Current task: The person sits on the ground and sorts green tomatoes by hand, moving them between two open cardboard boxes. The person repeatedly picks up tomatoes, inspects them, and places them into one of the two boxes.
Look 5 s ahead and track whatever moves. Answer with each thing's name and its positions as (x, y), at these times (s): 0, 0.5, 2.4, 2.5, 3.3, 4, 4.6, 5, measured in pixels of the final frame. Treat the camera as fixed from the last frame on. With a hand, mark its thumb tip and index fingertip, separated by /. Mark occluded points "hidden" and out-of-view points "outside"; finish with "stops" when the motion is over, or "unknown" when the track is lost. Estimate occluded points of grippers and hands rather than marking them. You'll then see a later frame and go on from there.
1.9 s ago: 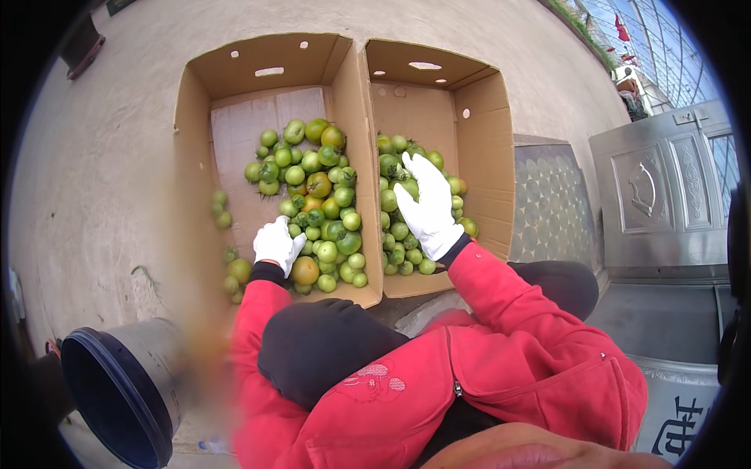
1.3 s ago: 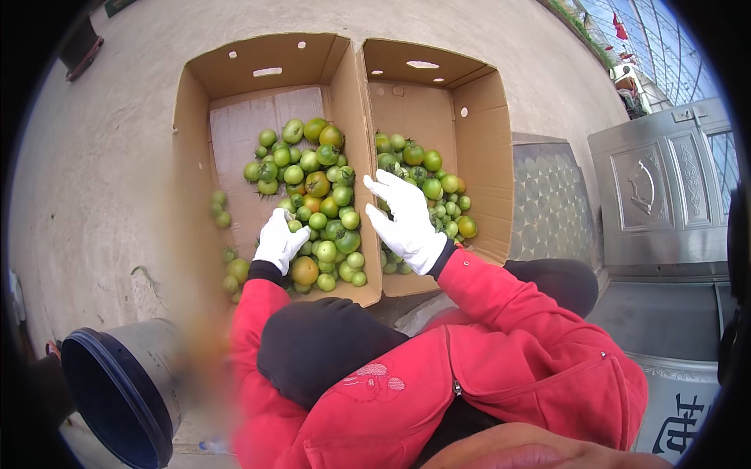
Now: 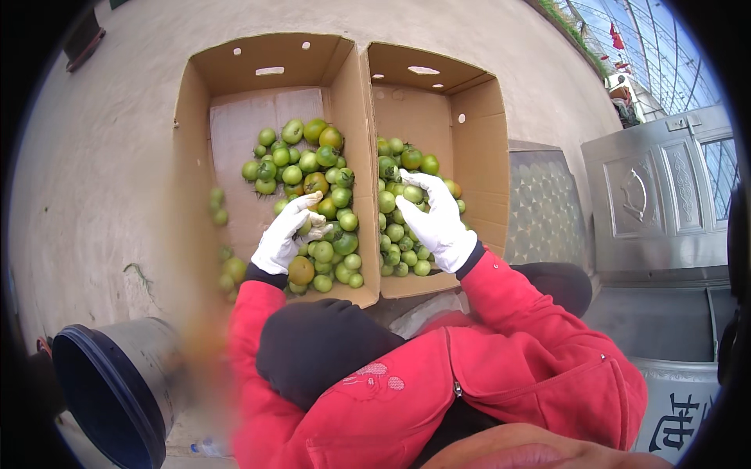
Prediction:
light green tomato: hidden hidden hidden hidden (300, 258) (307, 211) hidden hidden
left hand: (301, 214)/(315, 199) (294, 207)/(311, 189) (280, 235)/(270, 224) (279, 230)/(269, 218) (307, 229)/(321, 223) (281, 201)/(305, 195) (286, 210)/(282, 196) (282, 246)/(258, 228)
right hand: (397, 205)/(402, 179) (350, 231)/(341, 201) (324, 249)/(310, 229) (323, 249)/(310, 226) (328, 251)/(315, 214) (334, 227)/(327, 189) (329, 239)/(320, 204) (328, 239)/(320, 202)

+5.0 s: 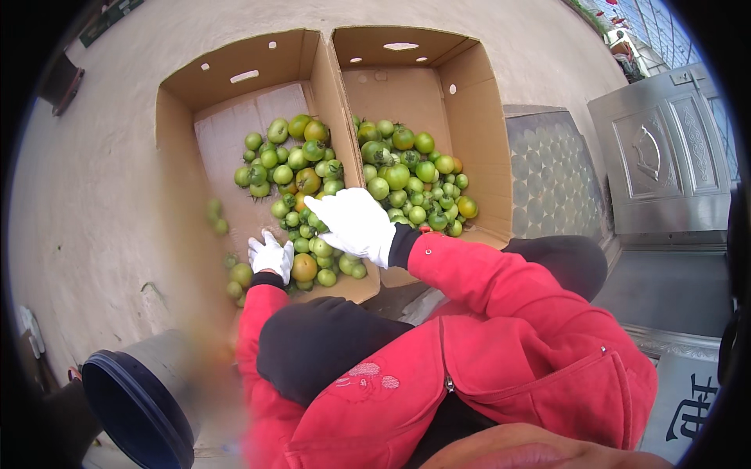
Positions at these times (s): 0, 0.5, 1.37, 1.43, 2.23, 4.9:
left hand: (287, 244)/(262, 229) (288, 245)/(275, 238) (280, 257)/(287, 250) (276, 255)/(285, 245) (285, 209)/(290, 202) (303, 223)/(319, 206)
right hand: (325, 234)/(312, 199) (323, 234)/(310, 200) (325, 235)/(308, 202) (323, 238)/(305, 202) (329, 226)/(316, 188) (318, 250)/(303, 217)

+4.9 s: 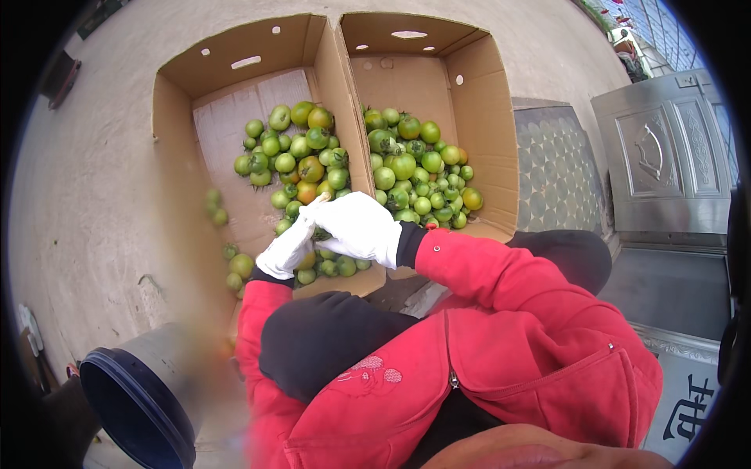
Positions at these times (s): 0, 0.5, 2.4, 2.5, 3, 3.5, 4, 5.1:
dark green tomato: (320, 232) (407, 174) hidden hidden hidden hidden hidden hidden
pale green tomato: hidden hidden (329, 232) (364, 194) hidden hidden hidden hidden
left hand: (305, 213)/(321, 195) (265, 228)/(234, 220) (294, 208)/(300, 194) (283, 223)/(260, 210) (298, 237)/(274, 231) (297, 233)/(287, 234) (296, 208)/(298, 212) (276, 189)/(304, 183)
right hand: (321, 241)/(305, 207) (391, 189)/(401, 150) (326, 240)/(309, 212) (355, 209)/(350, 168) (368, 195)/(366, 163) (337, 231)/(327, 215) (337, 232)/(327, 214) (376, 196)/(375, 164)

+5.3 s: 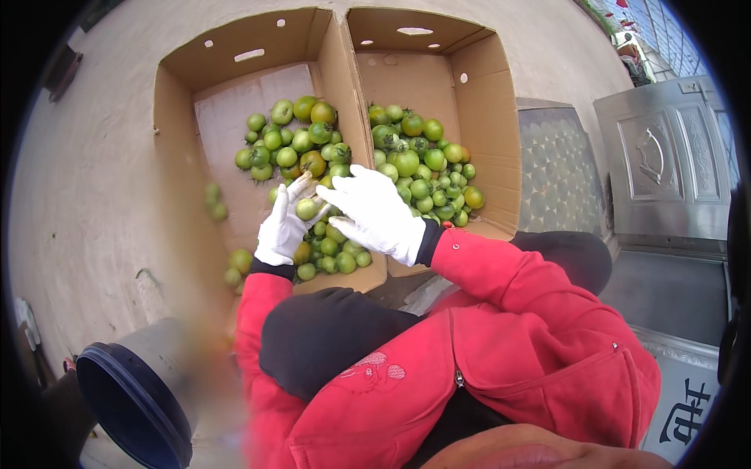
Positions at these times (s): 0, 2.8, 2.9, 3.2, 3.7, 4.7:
small green tomato: hidden (299, 207) (301, 207) (308, 205) (326, 214) hidden
left hand: (278, 184)/(307, 176) (282, 181)/(302, 178) (283, 182)/(303, 177) (287, 188)/(311, 178) (285, 191)/(278, 180) (312, 210)/(299, 200)
right hand: (337, 218)/(327, 187) (381, 177)/(385, 141) (382, 177)/(386, 142) (323, 219)/(310, 186) (327, 224)/(313, 194) (334, 219)/(321, 196)

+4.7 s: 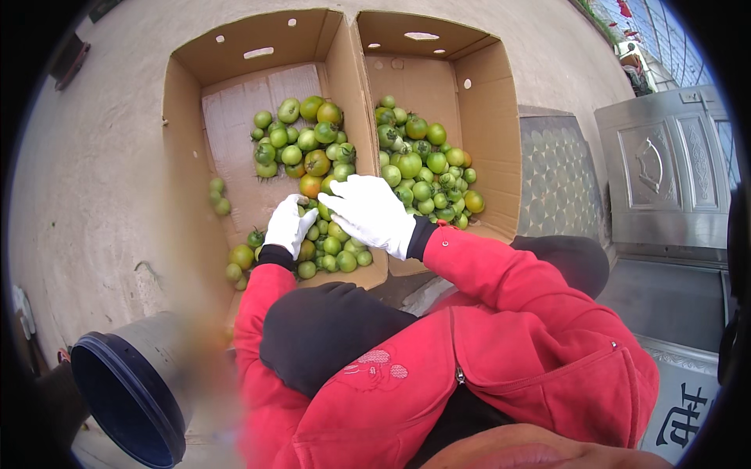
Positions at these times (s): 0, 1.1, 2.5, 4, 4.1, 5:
left hand: (314, 209)/(302, 199) (295, 222)/(260, 201) (305, 197)/(312, 192) (310, 197)/(332, 188) (306, 194)/(325, 188) (285, 231)/(264, 231)
right hand: (336, 217)/(324, 194) (346, 216)/(340, 173) (324, 217)/(317, 177) (324, 225)/(313, 199) (325, 227)/(312, 201) (373, 189)/(372, 156)

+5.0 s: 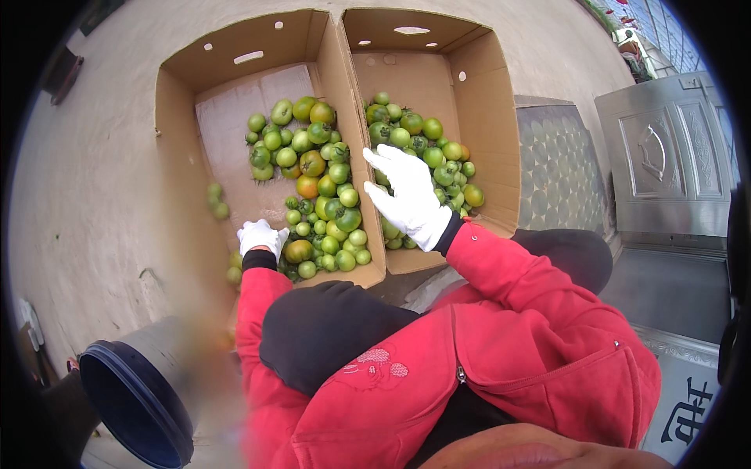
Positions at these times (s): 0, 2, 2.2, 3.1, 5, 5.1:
large orange-green tomato: (298, 251) (298, 251) (298, 251) (298, 251) (308, 223) (308, 223)
pale yellow-green tomato: hidden (330, 210) (331, 209) (377, 147) stops
left hand: (286, 231)/(265, 232) (271, 221)/(248, 224) (313, 224)/(289, 228) (320, 237)/(298, 232) (297, 195)/(321, 200) (293, 192)/(319, 197)
right hand: (370, 188)/(368, 154) (332, 226)/(319, 191) (332, 224)/(322, 190) (328, 220)/(316, 195) (361, 213)/(363, 184) (368, 205)/(369, 178)

